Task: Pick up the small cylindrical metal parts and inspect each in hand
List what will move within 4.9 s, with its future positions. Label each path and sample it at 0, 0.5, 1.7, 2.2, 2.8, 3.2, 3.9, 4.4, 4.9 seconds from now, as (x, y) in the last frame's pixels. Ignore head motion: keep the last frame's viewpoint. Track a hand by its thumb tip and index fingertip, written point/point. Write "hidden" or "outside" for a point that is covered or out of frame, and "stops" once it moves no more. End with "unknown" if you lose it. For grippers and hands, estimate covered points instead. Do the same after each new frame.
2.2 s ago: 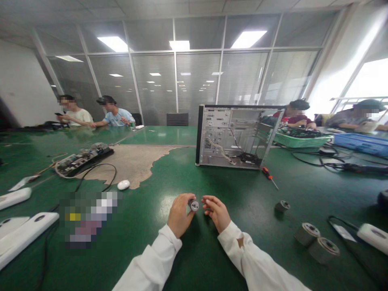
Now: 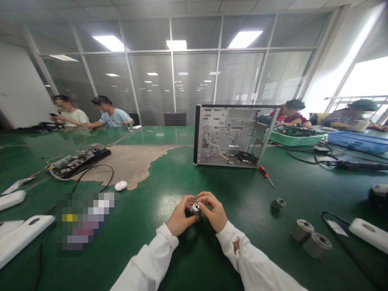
grey metal cylinder: (195, 209) (191, 205) (191, 208) (191, 208) (229, 232) (322, 267) (335, 264) stops
left hand: (199, 218)/(197, 200) (194, 213)/(192, 196) (183, 213)/(188, 196) (185, 213)/(188, 197) (191, 217)/(194, 199) stops
right hand: (200, 204)/(198, 203) (207, 209)/(205, 210) (220, 210)/(211, 207) (215, 207)/(208, 199) (233, 237)/(223, 225) (316, 271)/(323, 248) (337, 264)/(351, 249) (212, 224)/(202, 215) (282, 241)/(276, 235)

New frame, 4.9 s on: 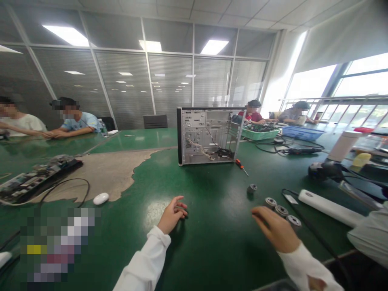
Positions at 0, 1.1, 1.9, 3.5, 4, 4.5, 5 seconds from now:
grey metal cylinder: (270, 205) (270, 205) (265, 204) hidden (190, 206) stops
left hand: (182, 214)/(184, 198) (183, 213)/(184, 199) (183, 212)/(184, 199) (178, 222)/(191, 209) unknown
right hand: (257, 218)/(252, 215) (294, 222)/(294, 220) (269, 205)/(260, 199) unknown

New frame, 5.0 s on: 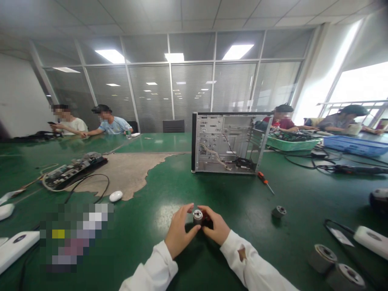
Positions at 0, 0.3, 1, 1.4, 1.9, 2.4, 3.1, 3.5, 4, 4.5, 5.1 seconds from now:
grey metal cylinder: (198, 217) (197, 218) (188, 207) (184, 208) (186, 212) (196, 217) (200, 216) (200, 221) (211, 211) (210, 210) (204, 217)
left hand: (198, 227)/(195, 207) (197, 224)/(200, 213) (184, 205)/(182, 203) (181, 204)/(184, 206) (184, 208)/(190, 209) (192, 210)/(194, 205) (201, 224)/(201, 208) (205, 232)/(197, 203) (206, 234)/(198, 204) (198, 216)/(198, 205) (196, 214)/(197, 204)
right hand: (206, 229)/(197, 208) (202, 228)/(196, 208) (205, 212)/(203, 203) (205, 212)/(203, 204) (205, 214)/(202, 206) (205, 214)/(202, 206) (204, 223)/(201, 211) (205, 216)/(206, 211) (215, 209)/(211, 207) (214, 208)/(211, 206) (212, 216)/(212, 205)

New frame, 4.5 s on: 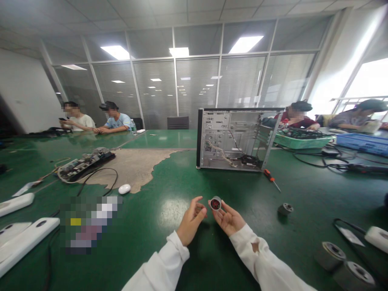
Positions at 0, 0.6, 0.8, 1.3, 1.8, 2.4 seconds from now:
grey metal cylinder: (216, 205) (210, 210) (209, 211) (207, 213) (199, 204) (207, 211)
left hand: (204, 210)/(203, 199) (202, 207)/(202, 198) (211, 220)/(210, 202) (209, 218)/(209, 204) (194, 201)/(197, 199) (208, 220)/(208, 204)
right hand: (220, 203)/(217, 201) (218, 210)/(218, 200) (212, 217)/(212, 205) (213, 213)/(216, 194) (217, 207)/(216, 196) (214, 210)/(212, 202)

